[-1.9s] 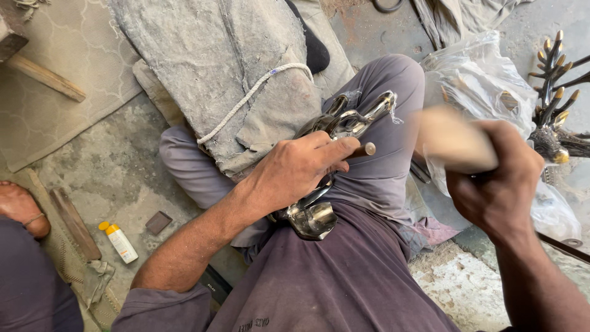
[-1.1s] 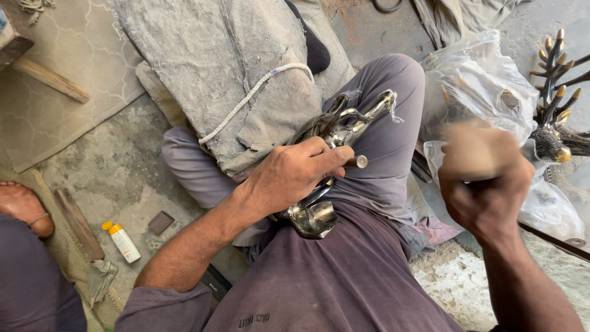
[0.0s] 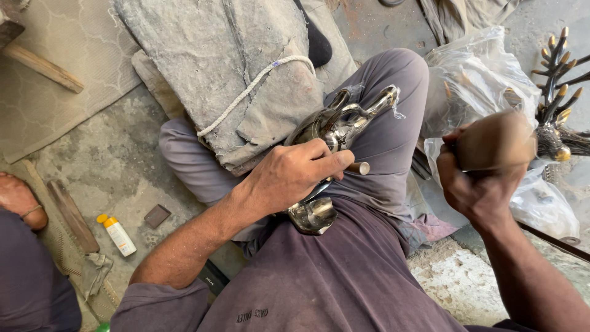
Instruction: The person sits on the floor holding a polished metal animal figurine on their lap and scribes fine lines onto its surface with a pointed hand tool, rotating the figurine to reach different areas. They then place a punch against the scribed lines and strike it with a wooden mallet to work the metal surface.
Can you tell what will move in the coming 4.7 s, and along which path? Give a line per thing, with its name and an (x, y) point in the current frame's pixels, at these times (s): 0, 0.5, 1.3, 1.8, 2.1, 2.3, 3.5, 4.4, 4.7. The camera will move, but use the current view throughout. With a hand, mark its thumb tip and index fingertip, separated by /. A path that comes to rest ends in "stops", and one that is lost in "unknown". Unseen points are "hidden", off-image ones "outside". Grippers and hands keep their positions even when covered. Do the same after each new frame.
wooden mallet: (489, 148) (453, 159) (447, 111) (451, 90) (446, 46) (419, 25) (490, 72) (493, 84) (447, 131)
metal punch rod: (348, 166) (344, 168) (266, 118) (306, 105) (303, 106) (304, 108) (340, 122) (346, 128) (342, 138)
left hand: (334, 167)/(354, 155) (334, 170)/(350, 158) (282, 129)/(274, 117) (322, 121)/(307, 94) (321, 120)/(302, 103) (321, 122)/(304, 104) (344, 142)/(341, 106) (341, 148)/(349, 112) (339, 154)/(348, 124)
right hand: (453, 151)/(474, 125) (430, 146)/(447, 131) (410, 139)/(425, 121) (424, 130)/(439, 105) (433, 75)/(453, 38) (405, 64)/(421, 12) (453, 116)/(479, 79) (443, 131)/(461, 103) (453, 125)/(456, 112)

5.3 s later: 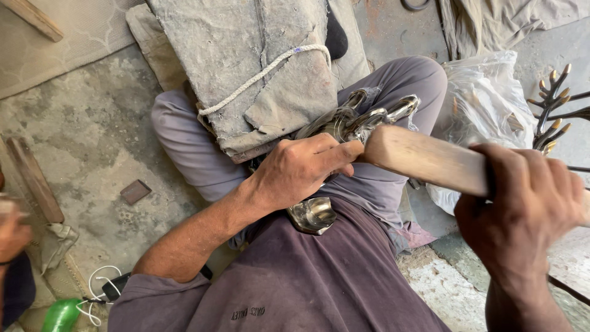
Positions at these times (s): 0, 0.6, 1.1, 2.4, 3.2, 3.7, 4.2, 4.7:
wooden mallet: (466, 172) (499, 173) (495, 90) (443, 10) (483, 79) (527, 95) (476, 135) (515, 145)
metal punch rod: (354, 157) (302, 118) (324, 97) (332, 98) (355, 114) (371, 123) (370, 140) (353, 152)
left hand: (351, 167)/(366, 143) (324, 132)/(312, 124) (344, 116)/(327, 91) (349, 118)/(334, 91) (362, 133)/(359, 98) (366, 144)/(376, 105) (364, 154)/(380, 120) (345, 158)/(363, 133)
right hand: (472, 167)/(487, 148) (469, 175)/(508, 147) (483, 123)/(512, 86) (485, 25)/outside (507, 68)/(490, 52) (484, 123)/(512, 100) (484, 123)/(487, 107) (463, 159)/(476, 143)

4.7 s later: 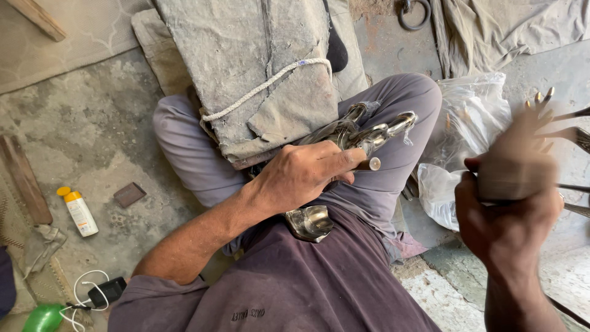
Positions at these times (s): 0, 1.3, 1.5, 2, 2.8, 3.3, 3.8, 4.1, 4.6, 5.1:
wooden mallet: (513, 166) (389, 155) (358, 155) (391, 149) (388, 138) (386, 144) (409, 146) (424, 158) (438, 132) (396, 155)
metal punch rod: (358, 165) (311, 177) (310, 180) (315, 176) (312, 171) hidden hidden hidden (311, 172) hidden
left hand: (348, 171)/(368, 148) (334, 166)/(324, 168) (331, 170)/(323, 163) (341, 167)/(326, 157) (334, 174)/(323, 160) (336, 172)/(322, 160) (334, 176)/(324, 158) (338, 178)/(327, 165) (334, 177)/(318, 164) (326, 174)/(319, 161)
right hand: (463, 177)/(477, 162) (419, 145)/(402, 115) (403, 154)/(384, 115) (424, 151)/(411, 122) (437, 131)/(412, 94) (434, 150)/(397, 111) (438, 151)/(421, 116) (476, 169)/(447, 131) (492, 145)/(470, 92) (430, 158)/(404, 121)

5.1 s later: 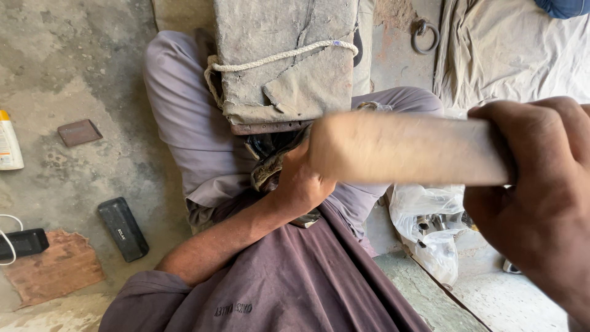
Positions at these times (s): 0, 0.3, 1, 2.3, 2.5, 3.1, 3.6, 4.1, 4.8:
wooden mallet: (452, 150) (450, 139) (455, 171) (445, 154) (456, 168) (525, 176) (510, 157) (476, 176) (498, 119)
metal punch rod: hidden hidden hidden hidden hidden (325, 111) (408, 115) (414, 152) (394, 116)
left hand: (349, 157)/(346, 143) (357, 163)/(351, 141) (348, 166)/(344, 147) (347, 168)/(344, 151) (343, 166)/(341, 150) (344, 130)/(334, 112) (401, 139)/(421, 104) (387, 132)/(431, 144) (390, 143)/(387, 115)
right hand: (481, 161)/(480, 118) (488, 164)/(479, 124) (493, 193)/(484, 151) (496, 168)/(484, 123) (491, 172)/(481, 128) (509, 184)/(542, 157) (509, 172)/(532, 163) (478, 178)/(497, 171) (502, 146)/(510, 125)

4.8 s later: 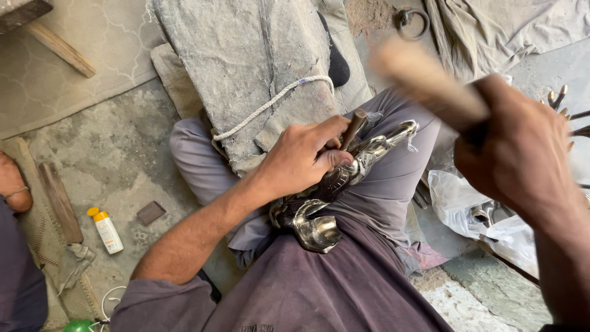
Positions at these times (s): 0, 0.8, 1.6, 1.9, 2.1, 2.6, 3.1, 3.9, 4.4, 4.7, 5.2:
wooden mallet: (456, 101) (489, 112) (471, 177) (446, 199) (466, 205) (456, 165) (444, 129) (429, 137) (441, 140) (440, 130) (424, 154)
metal punch rod: (350, 135) (348, 137) (383, 171) (386, 185) (383, 188) (372, 167) (346, 153) (330, 165) (332, 167) (330, 165) (327, 178)
left hand: (354, 160)/(345, 135) (357, 161)/(345, 135) (361, 163)/(385, 164) (365, 177)/(382, 177) (363, 178)/(379, 180) (344, 160)/(381, 157) (350, 173)/(354, 141) (339, 177)/(334, 148) (342, 180)/(338, 152) (340, 178)/(332, 154) (342, 186)/(335, 155)
right hand: (473, 126)/(471, 103) (500, 129)/(517, 97) (450, 170)/(469, 166) (419, 189)/(451, 176) (436, 179)/(468, 177) (456, 163)/(470, 151) (466, 138)/(473, 116) (470, 141)/(460, 121) (465, 145)/(455, 118) (462, 146)/(455, 117) (459, 159)/(449, 133)

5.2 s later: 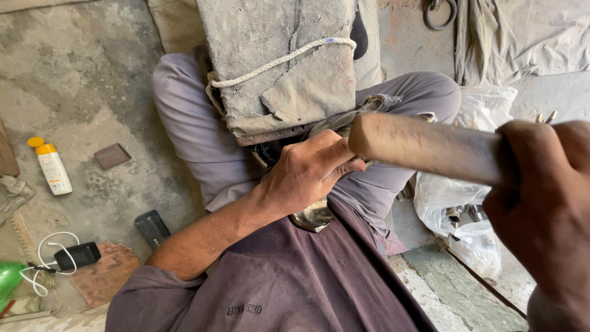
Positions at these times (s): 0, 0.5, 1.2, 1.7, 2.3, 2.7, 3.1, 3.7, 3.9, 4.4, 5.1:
wooden mallet: (470, 155) (528, 172) (575, 190) (479, 187) (533, 199) (471, 186) (465, 200) (486, 195) (494, 211) (491, 179) (525, 206)
metal punch rod: (350, 159) (359, 105) (409, 143) (414, 173) (411, 155) (413, 171) (407, 177) (411, 172) (407, 176) (410, 165) (410, 163)
left hand: (361, 170)/(370, 135) (368, 131)/(363, 109) (391, 153)/(426, 134) (392, 161)/(429, 165) (382, 142)/(445, 144) (392, 158)/(429, 160) (386, 161)/(417, 168) (390, 163)/(421, 164) (383, 161)/(416, 170) (385, 151)/(422, 155) (383, 151)/(419, 154)
right hand: (505, 167)/(513, 137) (514, 193)/(533, 175) (513, 185)/(538, 171) (464, 182)/(482, 181) (495, 187)/(531, 181) (470, 180)/(489, 175) (459, 184)/(482, 181) (470, 180)/(487, 175) (466, 187)/(489, 181) (500, 181)/(517, 175) (479, 188)/(515, 183)

